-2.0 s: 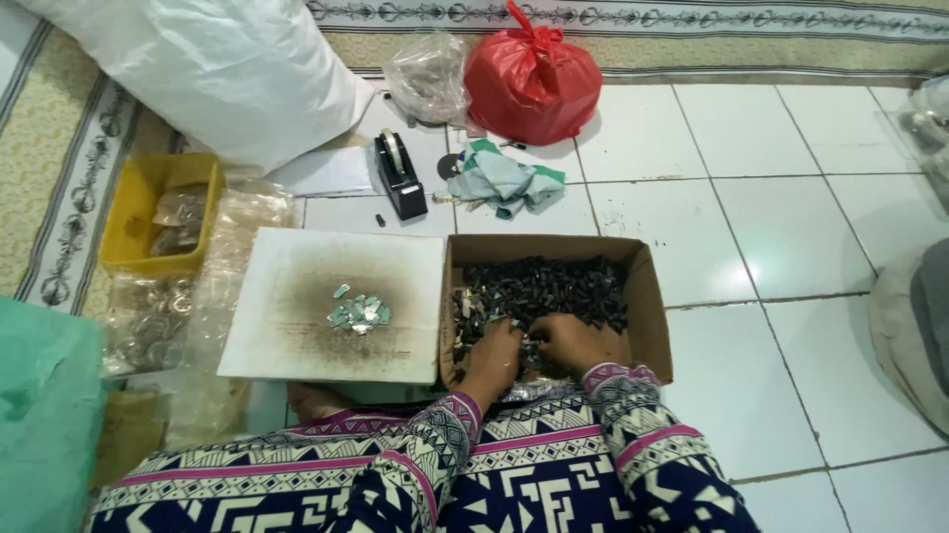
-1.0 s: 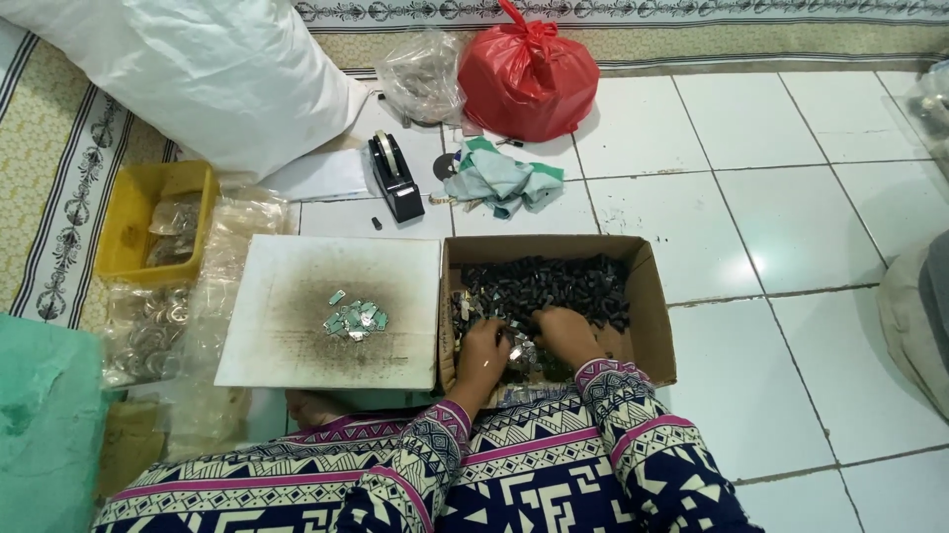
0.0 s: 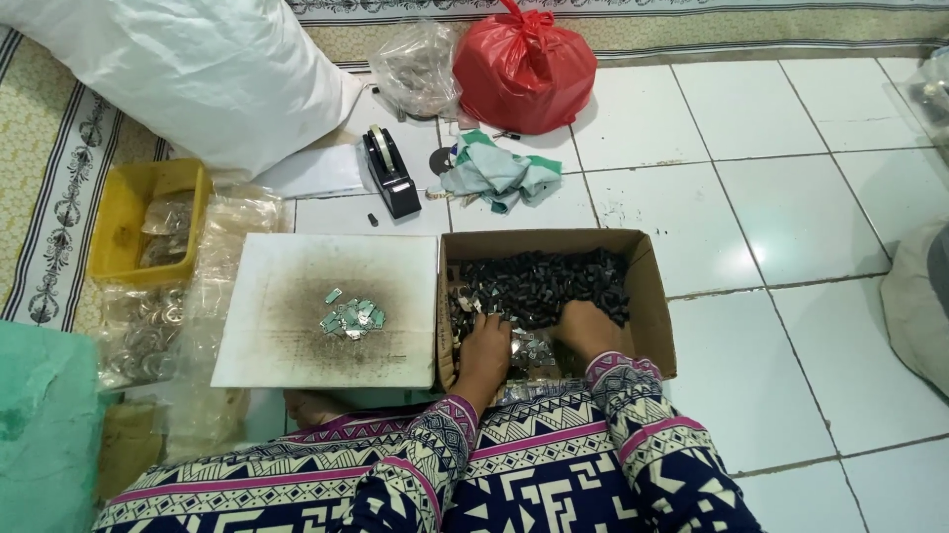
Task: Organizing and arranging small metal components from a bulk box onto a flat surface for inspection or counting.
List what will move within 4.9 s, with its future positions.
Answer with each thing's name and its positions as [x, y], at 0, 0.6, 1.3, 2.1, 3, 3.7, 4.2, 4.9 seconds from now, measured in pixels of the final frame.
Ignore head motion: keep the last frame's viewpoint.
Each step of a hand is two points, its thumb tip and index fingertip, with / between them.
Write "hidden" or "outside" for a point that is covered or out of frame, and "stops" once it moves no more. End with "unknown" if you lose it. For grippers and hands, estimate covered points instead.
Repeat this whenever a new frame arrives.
small bunch of shiny metal plates: hidden hidden hidden [515, 337] [515, 334] [512, 333] [434, 325] [322, 326]
left hand: [502, 338]/[503, 333] [509, 346]/[503, 338] [511, 355]/[507, 345] [514, 348]/[516, 336] [515, 332]/[510, 323] [517, 344]/[516, 329] [437, 332]/[435, 319] [337, 317]/[319, 292]
right hand: [558, 329]/[568, 333] [539, 340]/[522, 329] [538, 351]/[531, 339] [540, 345]/[537, 338] [545, 332]/[543, 320] [548, 341]/[548, 333] [523, 332]/[520, 320] [445, 313]/[440, 298]

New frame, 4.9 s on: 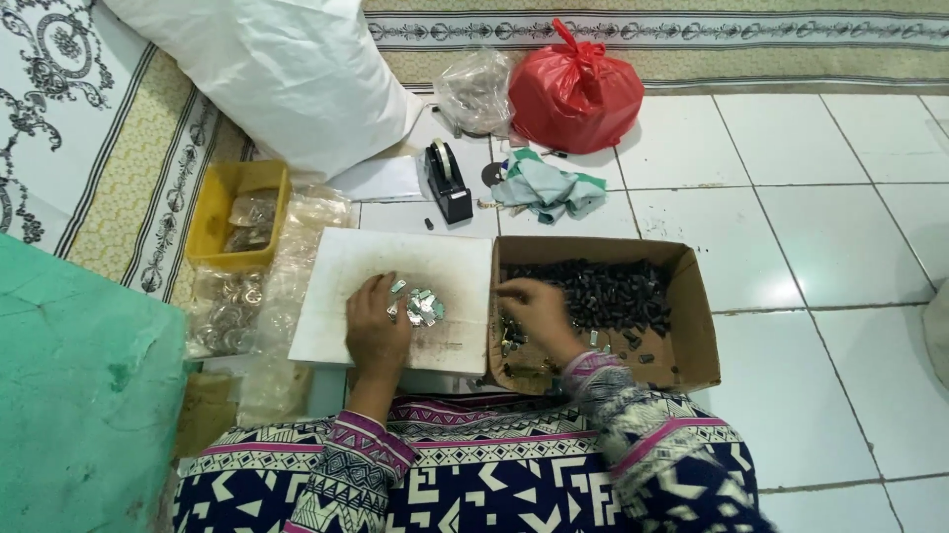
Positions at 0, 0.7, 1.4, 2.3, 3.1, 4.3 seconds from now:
small bunch of shiny metal plates: hidden hidden hidden hidden [579, 343] [539, 313]
left hand: [405, 302]/[394, 276] [579, 372]/[578, 369] [569, 361]/[571, 347] [578, 367]/[575, 359] [573, 358]/[579, 350] [544, 318]/[535, 306]
right hand: [503, 305]/[498, 290] [611, 347]/[596, 340] [610, 359]/[598, 346] [596, 364]/[598, 354] [603, 345]/[607, 339] [544, 328]/[547, 312]

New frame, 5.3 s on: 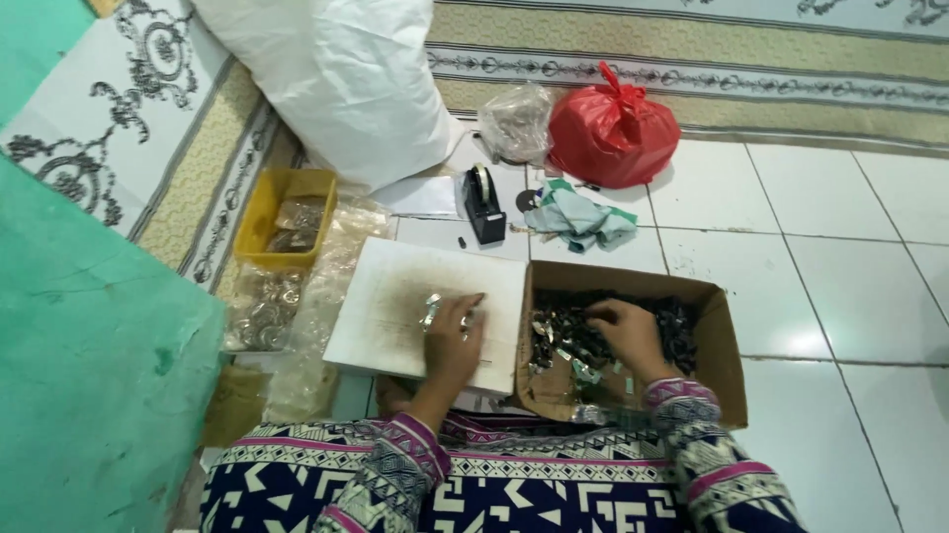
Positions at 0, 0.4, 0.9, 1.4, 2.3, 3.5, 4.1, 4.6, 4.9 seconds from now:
small bunch of shiny metal plates: hidden hidden [591, 357] [593, 355] [599, 365] [453, 317] hidden hidden hidden
left hand: [482, 314]/[481, 297] [595, 376]/[601, 368] [597, 382]/[587, 369] [596, 384]/[589, 377] [602, 371]/[603, 366] [445, 315]/[441, 310] [549, 344]/[556, 337] [570, 359]/[569, 356] [561, 360]/[566, 349]
right hand: [592, 325]/[591, 311] [643, 392]/[632, 386] [642, 388]/[643, 382] [638, 398]/[635, 390] [631, 383]/[630, 375] [459, 332]/[464, 322] [591, 347]/[584, 333] [591, 370]/[592, 371] [593, 364]/[588, 367]

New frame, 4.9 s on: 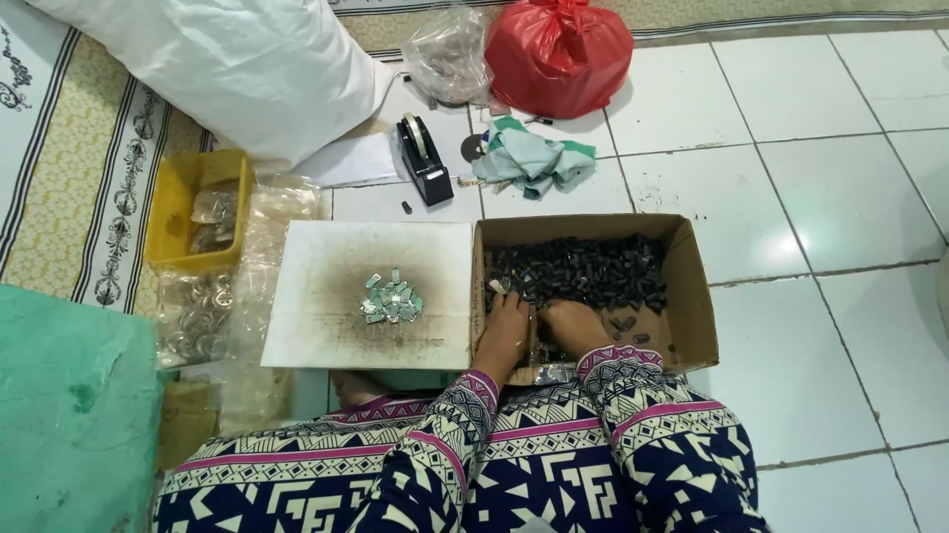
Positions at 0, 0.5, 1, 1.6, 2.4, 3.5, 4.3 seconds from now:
left hand: [517, 321]/[522, 309] [520, 321]/[524, 315] [540, 312]/[537, 305] [527, 313]/[529, 315] stops
right hand: [551, 321]/[548, 324] [554, 323]/[551, 318] [543, 317]/[544, 314] [563, 315]/[563, 305] [555, 318]/[545, 312] [560, 305]/[558, 307] [555, 329]/[561, 324]

